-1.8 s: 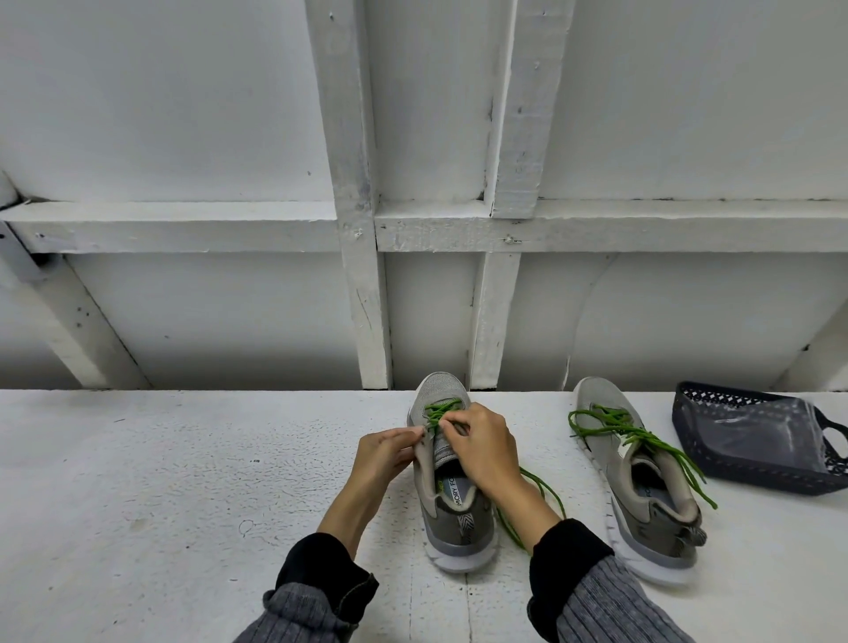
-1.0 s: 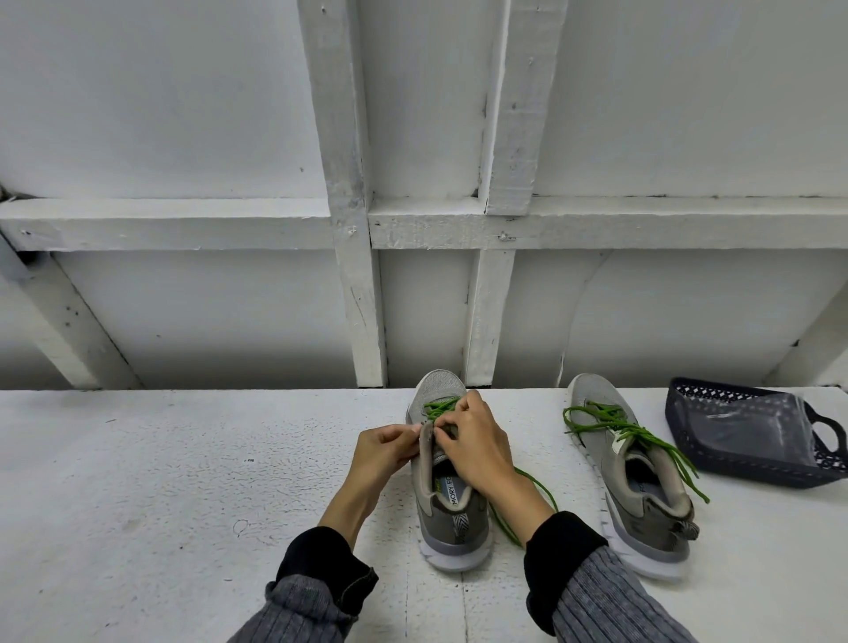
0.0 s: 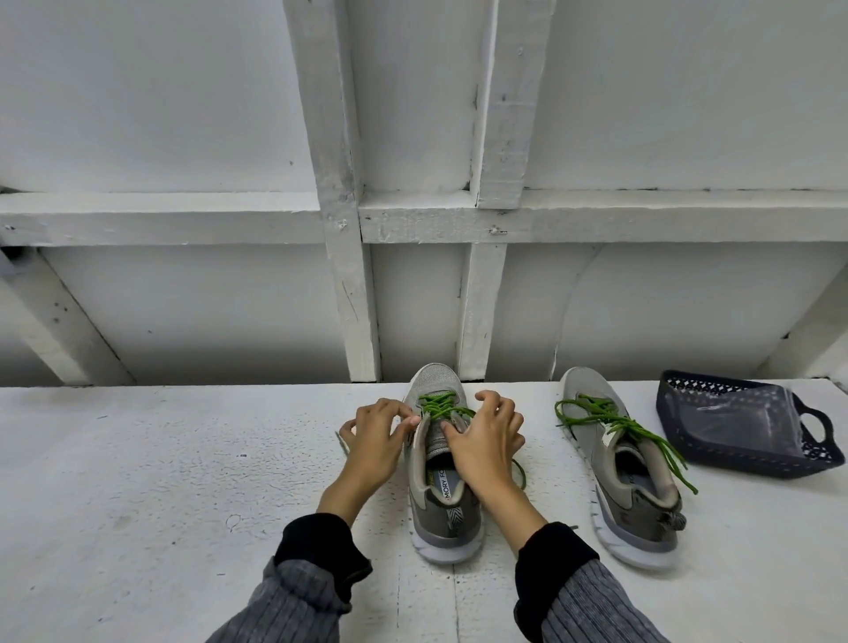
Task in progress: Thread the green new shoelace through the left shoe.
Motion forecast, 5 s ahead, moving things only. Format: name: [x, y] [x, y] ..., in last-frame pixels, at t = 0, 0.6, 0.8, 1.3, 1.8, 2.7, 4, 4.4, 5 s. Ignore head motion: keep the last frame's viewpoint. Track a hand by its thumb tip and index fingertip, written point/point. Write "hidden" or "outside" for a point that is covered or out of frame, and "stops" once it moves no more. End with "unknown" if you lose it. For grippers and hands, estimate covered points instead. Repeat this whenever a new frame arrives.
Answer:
grey sneaker: [441, 467] [441, 466] [441, 467] [440, 466] [443, 467] [443, 467] [441, 468] [441, 466] [482, 466]
green shoelace: [437, 408] [437, 408] [437, 407] [440, 407] [444, 404] [441, 406] [425, 412] [434, 408] [483, 405]
left hand: [415, 411]/[416, 420] [398, 412]/[403, 413] [405, 405]/[407, 418] [381, 395]/[387, 401] [413, 417]/[410, 432] [415, 414]/[417, 431] [368, 494]/[359, 494] [378, 408]/[389, 392] [475, 413]/[475, 410]
right hand: [445, 418]/[478, 394] [446, 417]/[479, 395] [449, 418]/[482, 396] [438, 416]/[479, 399] [522, 349]/[511, 361] [470, 397]/[473, 405] [447, 423]/[447, 397] [455, 426]/[461, 405] [505, 421]/[514, 430]

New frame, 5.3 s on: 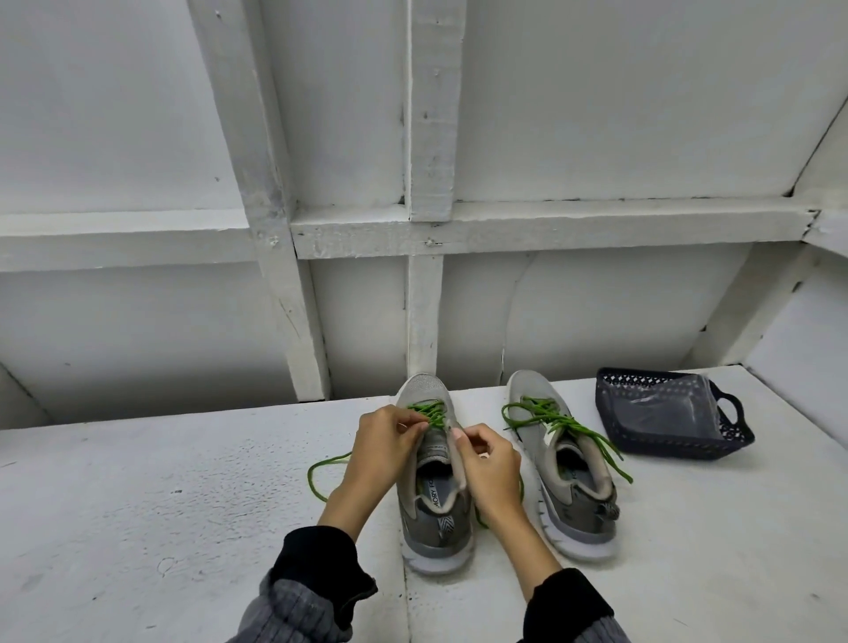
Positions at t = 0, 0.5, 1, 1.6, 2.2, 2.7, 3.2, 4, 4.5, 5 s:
grey sneaker: [432, 477] [434, 477] [433, 478] [425, 479] [421, 477] [423, 476] [424, 478] [423, 477] [387, 473] [387, 473]
green shoelace: [429, 415] [430, 413] [430, 410] [431, 416] [426, 420] [425, 420] [441, 422] [438, 424] [416, 436] [416, 436]
left hand: [423, 421]/[426, 416] [438, 424]/[444, 422] [438, 422]/[444, 421] [431, 439]/[433, 430] [405, 432]/[406, 415] [404, 440]/[413, 418] [402, 442]/[413, 419] [399, 446]/[413, 420] [364, 427]/[379, 415] [362, 429]/[376, 418]
right hand: [455, 431]/[455, 446] [457, 432]/[454, 446] [460, 431]/[449, 441] [453, 430]/[448, 431] [461, 377]/[452, 384] [450, 420]/[457, 437] [502, 321]/[491, 335] [470, 385]/[462, 391] [457, 459]/[457, 476] [472, 456]/[501, 442]

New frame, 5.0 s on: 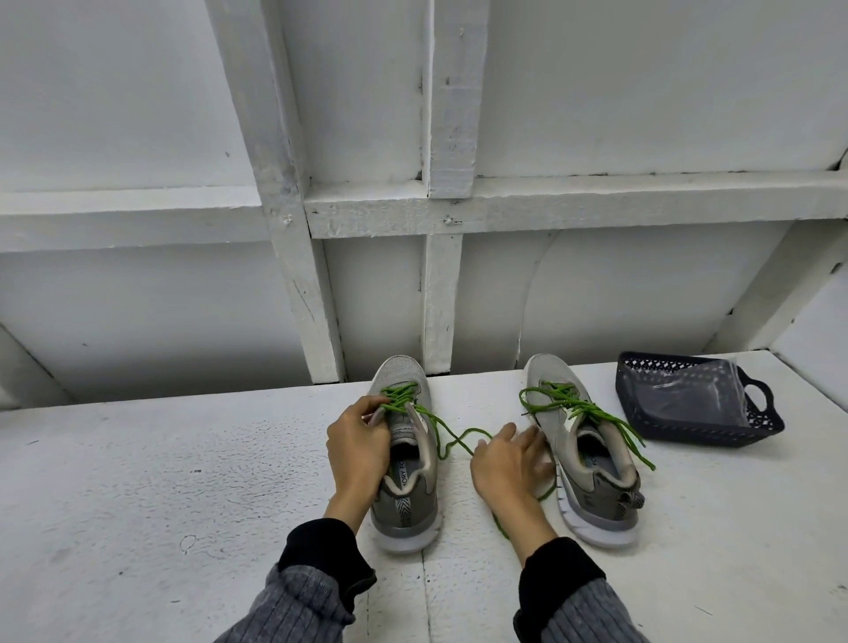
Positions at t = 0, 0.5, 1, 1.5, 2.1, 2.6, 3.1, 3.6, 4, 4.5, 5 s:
grey sneaker: [404, 456] [403, 457] [405, 460] [402, 458] [402, 458] [402, 458] [402, 458] [402, 458] [428, 459] stops
green shoelace: [432, 419] [432, 416] [458, 414] [446, 419] [452, 416] [446, 415] [428, 409] [421, 406] [433, 402] [426, 401] [423, 402]
left hand: [379, 412]/[393, 401] [388, 413]/[397, 400] [454, 383]/[457, 371] [402, 372]/[400, 352] [430, 370]/[434, 397] [411, 384]/[407, 393] [421, 393]/[414, 402] [388, 422]/[387, 393] [406, 415]/[410, 397] [411, 412]/[408, 420] [393, 419]/[401, 425]
right hand: [489, 440]/[518, 426] [496, 433]/[491, 429] [472, 386]/[480, 385] [488, 375]/[479, 389] [498, 383]/[499, 382] [495, 408]/[508, 412] [433, 406]/[427, 403] [454, 423]/[449, 427] [468, 419]/[464, 425] [457, 395]/[451, 391] [432, 404]/[428, 401]

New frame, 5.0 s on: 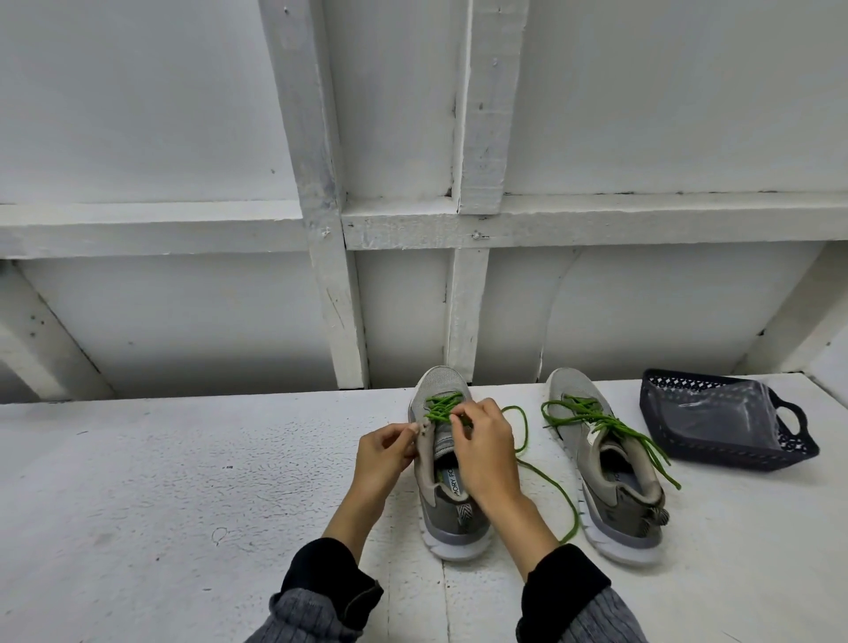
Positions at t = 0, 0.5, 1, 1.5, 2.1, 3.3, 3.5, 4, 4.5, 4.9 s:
left hand: [416, 426]/[425, 431] [423, 424]/[429, 431] [425, 423]/[430, 424] [304, 401]/[316, 399] [404, 400]/[409, 412] [412, 415]/[413, 433] [413, 417]/[414, 433] [345, 440]/[344, 440] [371, 417]/[375, 419] [438, 416]/[443, 413]
right hand: [456, 412]/[451, 409] [442, 419]/[438, 412] [437, 417]/[435, 413] [457, 429]/[488, 428] [457, 428]/[479, 436] [480, 414]/[479, 431] [487, 416]/[485, 427] [458, 416]/[456, 399] [460, 420]/[473, 405] [471, 435]/[479, 434]

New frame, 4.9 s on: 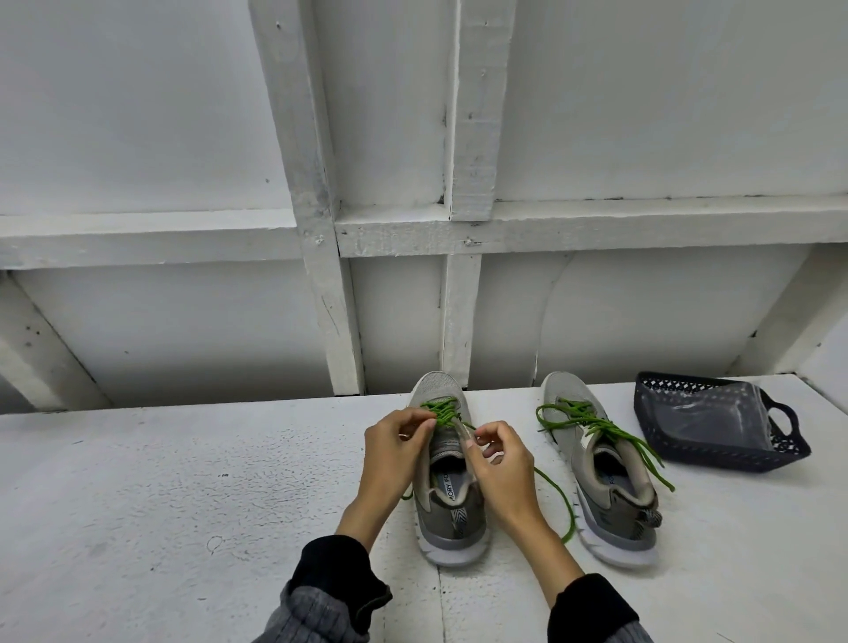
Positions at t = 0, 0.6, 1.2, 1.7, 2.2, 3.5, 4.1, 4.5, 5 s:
grey sneaker: [447, 472] [436, 470] [422, 467] stops
green shoelace: [443, 414] [434, 412] [421, 407] [422, 409] [423, 407] [425, 415] [434, 416] [429, 417] [416, 411]
left hand: [433, 421]/[437, 417] [421, 426]/[429, 417] [422, 427]/[425, 420] [427, 440]/[429, 434] [433, 429]/[432, 433] [409, 434]/[406, 416] [409, 427]/[404, 420] [401, 425]/[402, 415] [402, 425]/[401, 411]
right hand: [466, 439]/[474, 438] [458, 441]/[456, 439] [450, 440]/[448, 436] [448, 441]/[445, 437] [447, 442]/[445, 433] [460, 359]/[451, 368] [458, 360]/[447, 369] [465, 387]/[469, 407] [438, 410]/[432, 415]

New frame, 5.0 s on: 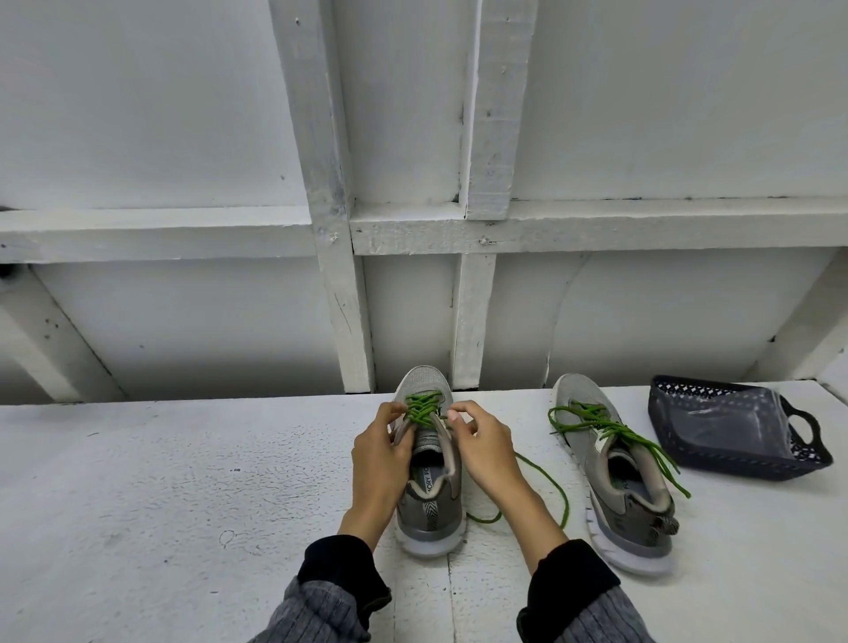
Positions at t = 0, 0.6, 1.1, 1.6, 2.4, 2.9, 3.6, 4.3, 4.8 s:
grey sneaker: [428, 465] [428, 466] [427, 465] [428, 465] [428, 464] [427, 464] [426, 465] [455, 469] [449, 471]
green shoelace: [428, 411] [430, 410] [428, 410] [430, 412] [441, 422] [446, 426] [427, 412] [442, 413] [447, 416]
left hand: [413, 425]/[412, 411] [420, 423]/[411, 419] [407, 412]/[405, 416] [411, 429]/[413, 411] [404, 430]/[410, 431] [407, 432]/[411, 429] [410, 426]/[405, 431] [412, 430]/[426, 433] [424, 440]/[426, 438]
right hand: [450, 410]/[443, 415] [456, 425]/[456, 433] [454, 430]/[451, 434] [467, 434]/[464, 445] [475, 443]/[474, 445] [484, 476]/[480, 471] [440, 412]/[436, 410] [457, 425]/[453, 422] [456, 425]/[453, 423]

